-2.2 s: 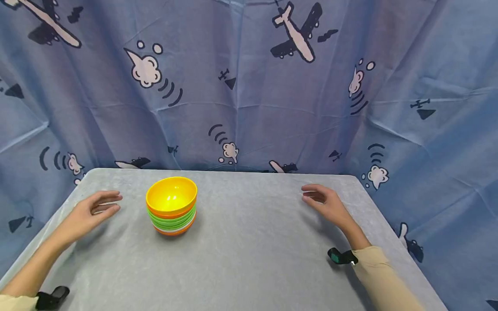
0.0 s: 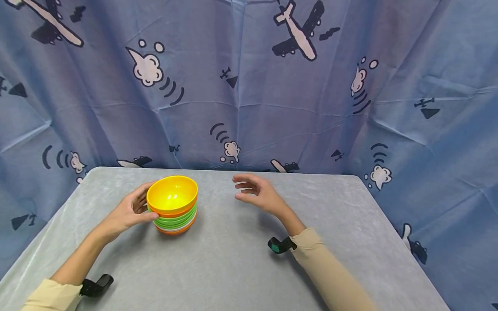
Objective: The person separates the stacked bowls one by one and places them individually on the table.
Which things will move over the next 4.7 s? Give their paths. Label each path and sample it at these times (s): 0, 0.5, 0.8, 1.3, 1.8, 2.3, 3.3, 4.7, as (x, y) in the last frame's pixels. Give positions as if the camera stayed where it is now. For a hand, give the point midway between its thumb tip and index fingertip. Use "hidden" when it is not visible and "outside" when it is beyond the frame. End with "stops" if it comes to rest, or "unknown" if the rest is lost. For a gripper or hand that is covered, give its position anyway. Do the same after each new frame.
yellow bowl: (172, 194) (172, 194) (172, 194) (172, 194) (172, 194) (173, 192) (222, 163) (223, 176)
right hand: (244, 187) (222, 190) (213, 191) (195, 192) (189, 191) (191, 189) (237, 164) (239, 174)

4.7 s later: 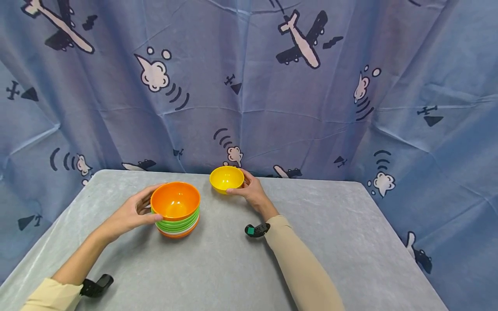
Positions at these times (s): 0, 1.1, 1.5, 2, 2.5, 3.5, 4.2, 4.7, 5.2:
right hand: (242, 179) (248, 183) (258, 183) (258, 184) (247, 192) (209, 196) (194, 197) stops

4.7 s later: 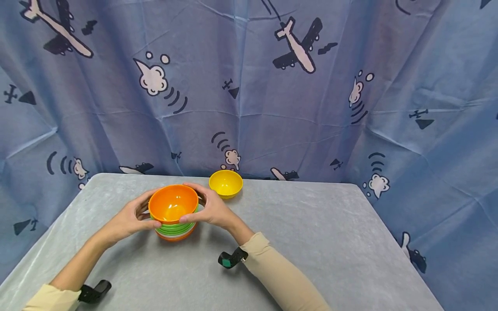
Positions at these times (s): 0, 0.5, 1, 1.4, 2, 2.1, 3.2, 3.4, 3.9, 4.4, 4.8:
orange bowl: (174, 204) (175, 203) (183, 191) (212, 177) (261, 172) (264, 173) (267, 182) stops
right hand: (190, 200) (191, 198) (201, 187) (229, 174) (273, 172) (276, 172) (279, 179) (279, 181) (279, 182) (287, 181) (290, 179)

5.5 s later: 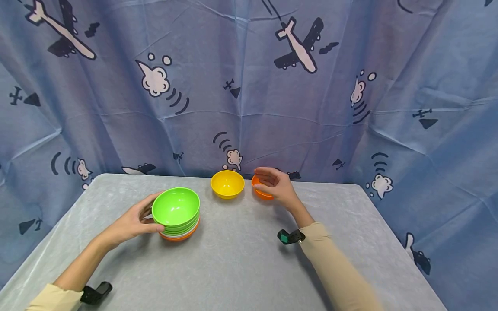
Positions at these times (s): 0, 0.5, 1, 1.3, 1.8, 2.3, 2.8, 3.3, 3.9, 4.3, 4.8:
green bowl: (176, 208) (176, 208) (176, 208) (176, 208) (176, 208) (176, 208) (176, 207) (185, 194) (215, 184) (232, 187) (254, 187)
right hand: (264, 178) (239, 183) (222, 192) (214, 198) (200, 202) (192, 204) (192, 205) (203, 193) (230, 183) (246, 186) (266, 187)

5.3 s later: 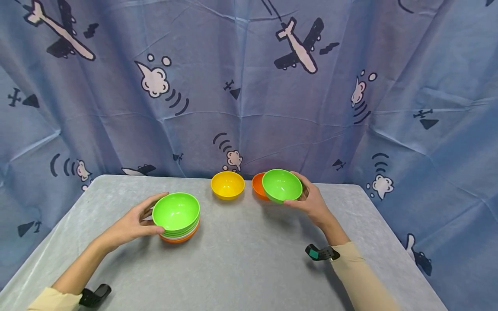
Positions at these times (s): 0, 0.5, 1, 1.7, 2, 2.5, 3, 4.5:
green bowl: (282, 187) (305, 187) (309, 187) (307, 189) stops
right hand: (295, 187) (317, 186) (322, 186) (320, 187) (320, 189) (322, 191) (332, 182) (281, 174)

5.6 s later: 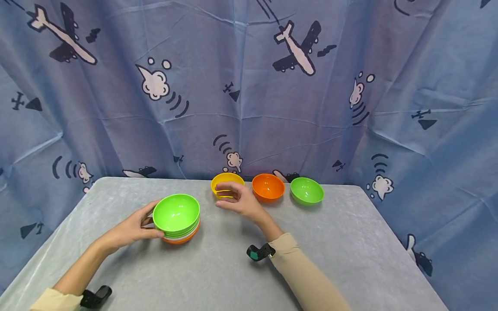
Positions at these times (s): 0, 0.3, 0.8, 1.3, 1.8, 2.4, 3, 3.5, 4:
green bowl: (177, 213) (177, 213) (177, 213) (176, 214) (176, 213) (184, 203) (213, 197) (251, 197) (282, 200)
right hand: (226, 196) (214, 201) (199, 208) (194, 210) (193, 209) (200, 201) (228, 195) (265, 196) (296, 199)

